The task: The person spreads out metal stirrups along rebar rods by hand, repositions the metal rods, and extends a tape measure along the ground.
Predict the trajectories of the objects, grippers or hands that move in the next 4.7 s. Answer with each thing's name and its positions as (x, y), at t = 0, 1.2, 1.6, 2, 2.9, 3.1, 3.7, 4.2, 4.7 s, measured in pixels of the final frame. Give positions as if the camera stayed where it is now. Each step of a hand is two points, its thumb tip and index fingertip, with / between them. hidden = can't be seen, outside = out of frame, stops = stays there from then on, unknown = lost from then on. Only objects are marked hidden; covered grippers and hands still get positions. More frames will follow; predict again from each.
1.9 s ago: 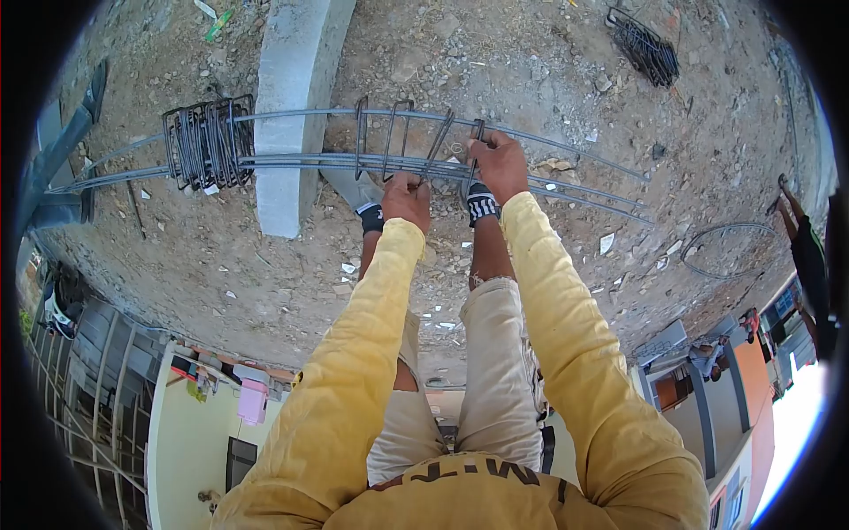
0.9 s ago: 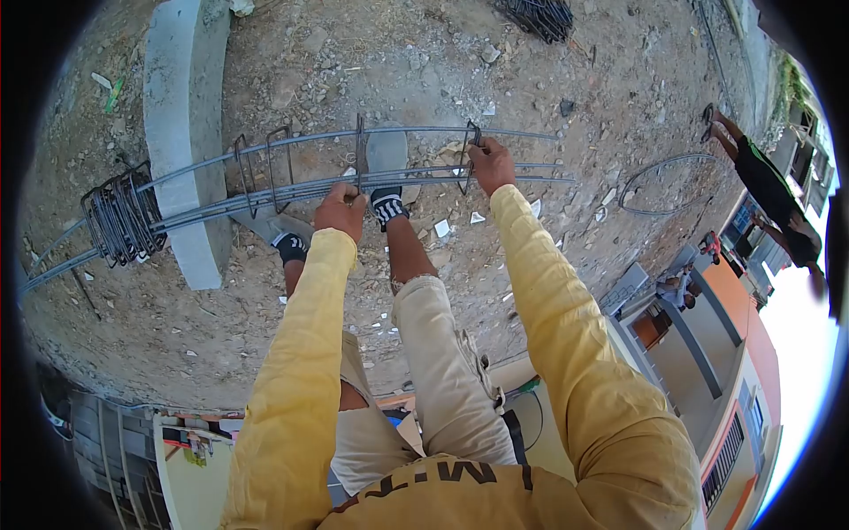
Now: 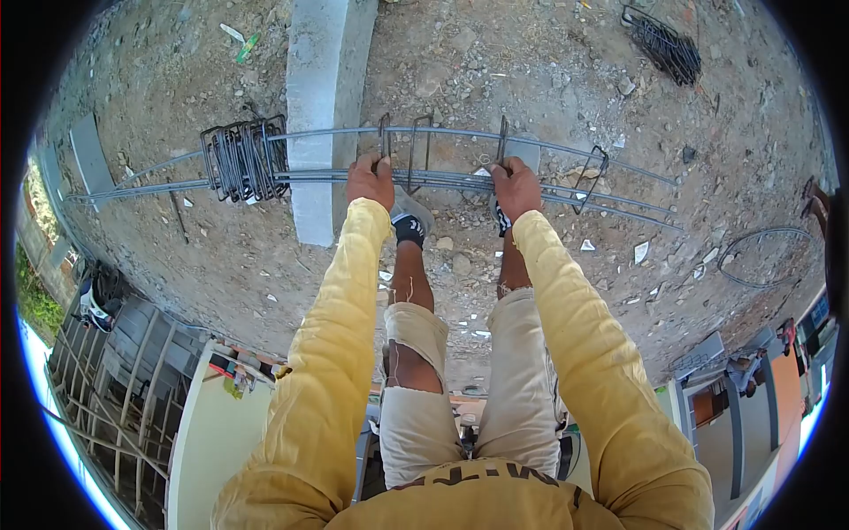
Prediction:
rectangular metal stirrup: (501, 146) (541, 167) (541, 167) (541, 167) (541, 167) (541, 167) hidden hidden hidden
rectangular metal stirrup: (385, 143) (347, 151) (347, 151) (347, 151) (347, 151) (347, 151) hidden hidden hidden
left hand: (386, 160)/(380, 158) (321, 224)/(316, 214) (295, 318)/(298, 311) (259, 351)/(261, 336) (264, 425)/(263, 413) (255, 420)/(255, 409) (195, 379)/(199, 371) (209, 370)/(214, 366) (151, 367)/(155, 362)
right hand: (496, 168)/(503, 169) (427, 174)/(438, 175) (426, 258)/(437, 248) (411, 366)/(415, 348) (438, 441)/(438, 433) (421, 444)/(423, 435) (282, 415)/(283, 411) (159, 351)/(163, 351) (82, 264)/(86, 266)

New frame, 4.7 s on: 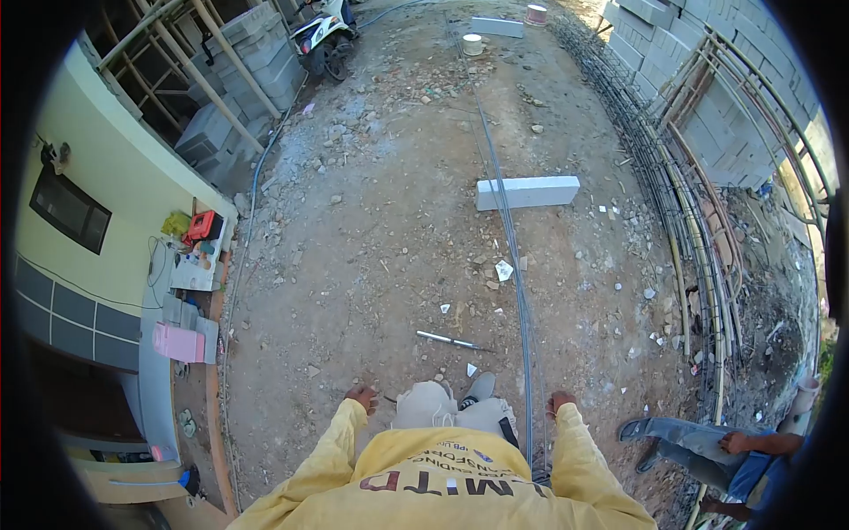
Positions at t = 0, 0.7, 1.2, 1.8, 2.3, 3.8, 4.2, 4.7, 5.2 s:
left hand: (372, 390)/(371, 388) (360, 292)/(363, 297) (379, 132)/(378, 136) (373, 146)/(371, 149) (372, 72)/(372, 76) (426, 21)/(425, 24) (435, 17)/(433, 19) (426, 43)/(424, 46) (455, 58)/(452, 63)
right hand: (555, 395)/(549, 398) (515, 302)/(513, 306) (478, 168)/(478, 171) (477, 83)/(478, 86) (456, 70)/(456, 72) (457, 30)/(456, 32) (454, 16)/(454, 19) (466, 40)/(467, 42) (467, 62)/(471, 65)

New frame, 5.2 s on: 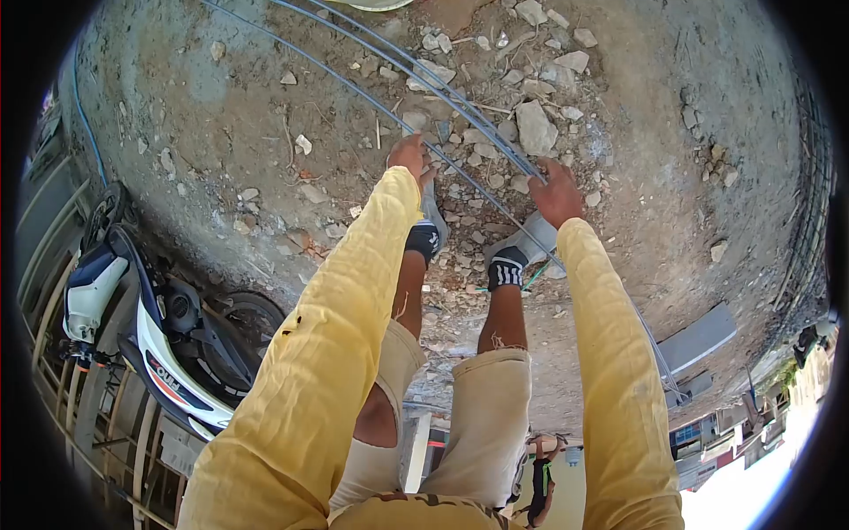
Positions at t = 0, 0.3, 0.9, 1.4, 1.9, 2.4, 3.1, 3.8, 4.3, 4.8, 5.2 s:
bundle of long rebar rods: (497, 143) (485, 151) (380, 83) (365, 81) (410, 24) outside outside (572, 68) (713, 264) stops
left hand: (418, 131)/(419, 137) (410, 117)/(423, 129) (431, 102)/(443, 117) (445, 116)/(454, 139) (579, 26)/(592, 85) unknown
right hand: (535, 179)/(545, 160) (511, 191)/(528, 173) (512, 218)/(529, 214) (538, 252)/(546, 255) (663, 276)/(652, 283) (759, 154)/(740, 179) (706, 61)/(704, 88) (711, 78)/(706, 80) (766, 260)/(757, 256) (434, 491)/(443, 476) (482, 505)/(479, 495)

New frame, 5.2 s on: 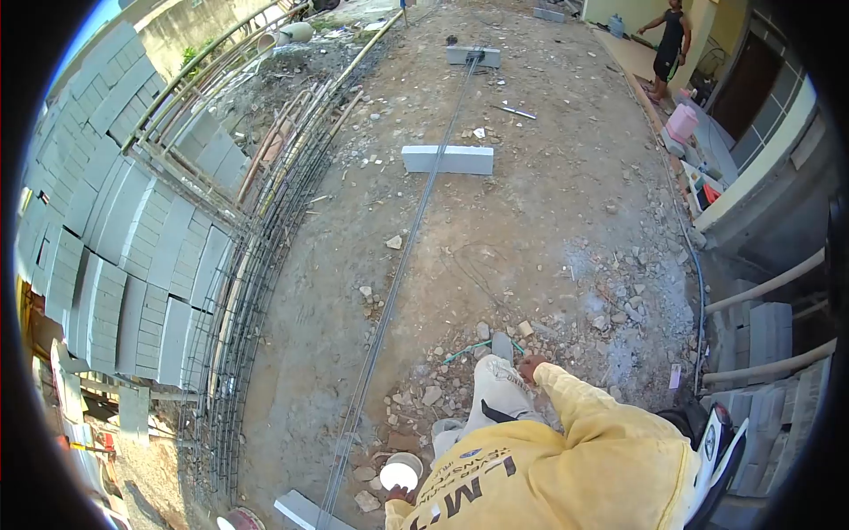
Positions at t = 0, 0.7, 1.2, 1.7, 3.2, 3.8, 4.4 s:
left hand: (392, 483)/(394, 481) (432, 347)/(433, 348) (422, 322)/(425, 324) (447, 167)/(443, 171) (505, 105)/(505, 108) (528, 80)/(525, 82) (535, 73)/(531, 76)
right hand: (520, 373)/(521, 373) (584, 325)/(584, 329) (578, 292)/(575, 295) (563, 203)/(562, 207) (599, 118)/(598, 122) (588, 64)/(589, 68) (554, 30)/(554, 32)

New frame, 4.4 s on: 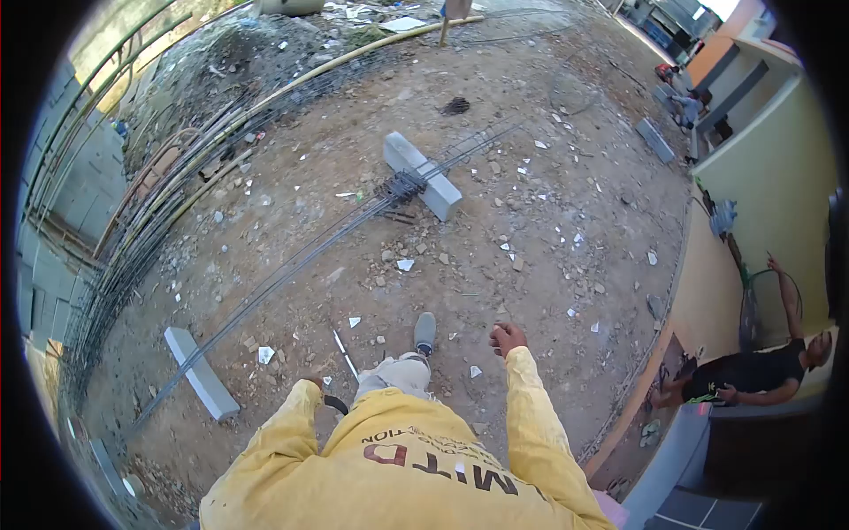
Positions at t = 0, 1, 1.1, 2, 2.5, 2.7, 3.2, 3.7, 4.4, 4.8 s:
left hand: (317, 402)/(320, 392) (472, 240)/(465, 239) (478, 237)/(471, 236) (584, 126)/(580, 127) (587, 131)/(583, 134) (595, 128)/(591, 130) (609, 136)/(606, 139) (619, 132)/(616, 134) (627, 133)/(623, 134) (636, 123)/(631, 122)
right hand: (499, 329)/(497, 329) (614, 267)/(612, 269) (639, 229)/(637, 232) (630, 202)/(628, 204) (664, 160)/(662, 163) (670, 159)/(669, 162) (667, 196)/(666, 198) (668, 129)/(667, 133) (674, 123)/(674, 126) (673, 134)/(672, 137)

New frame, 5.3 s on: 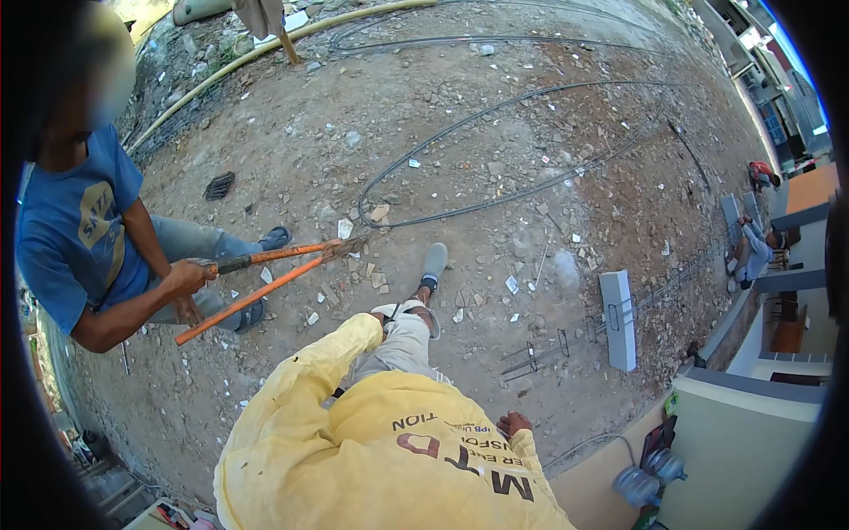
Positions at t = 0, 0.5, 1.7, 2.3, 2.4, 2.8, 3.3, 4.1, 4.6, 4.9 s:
teal tape measure: hidden hidden (536, 130) (611, 130) (617, 128) (601, 134) (610, 135) (607, 184) (597, 223) (602, 200)
left hand: (381, 337)/(378, 321) (413, 278)/(423, 267) (533, 129)/(528, 121) (614, 132)/(626, 122) (622, 123)/(626, 113) (596, 116)/(591, 123) (597, 119)/(594, 126) (534, 79)/(539, 88) (524, 52)/(530, 66) (587, 111)/(578, 124)
right hand: (511, 413)/(509, 412) (566, 331)/(562, 334) (622, 179)/(616, 183) (614, 131)/(604, 128) (618, 130)/(608, 128) (610, 124)/(602, 123) (625, 119)/(609, 119) (594, 185)/(589, 182) (593, 210)/(587, 214) (602, 183)/(597, 188)

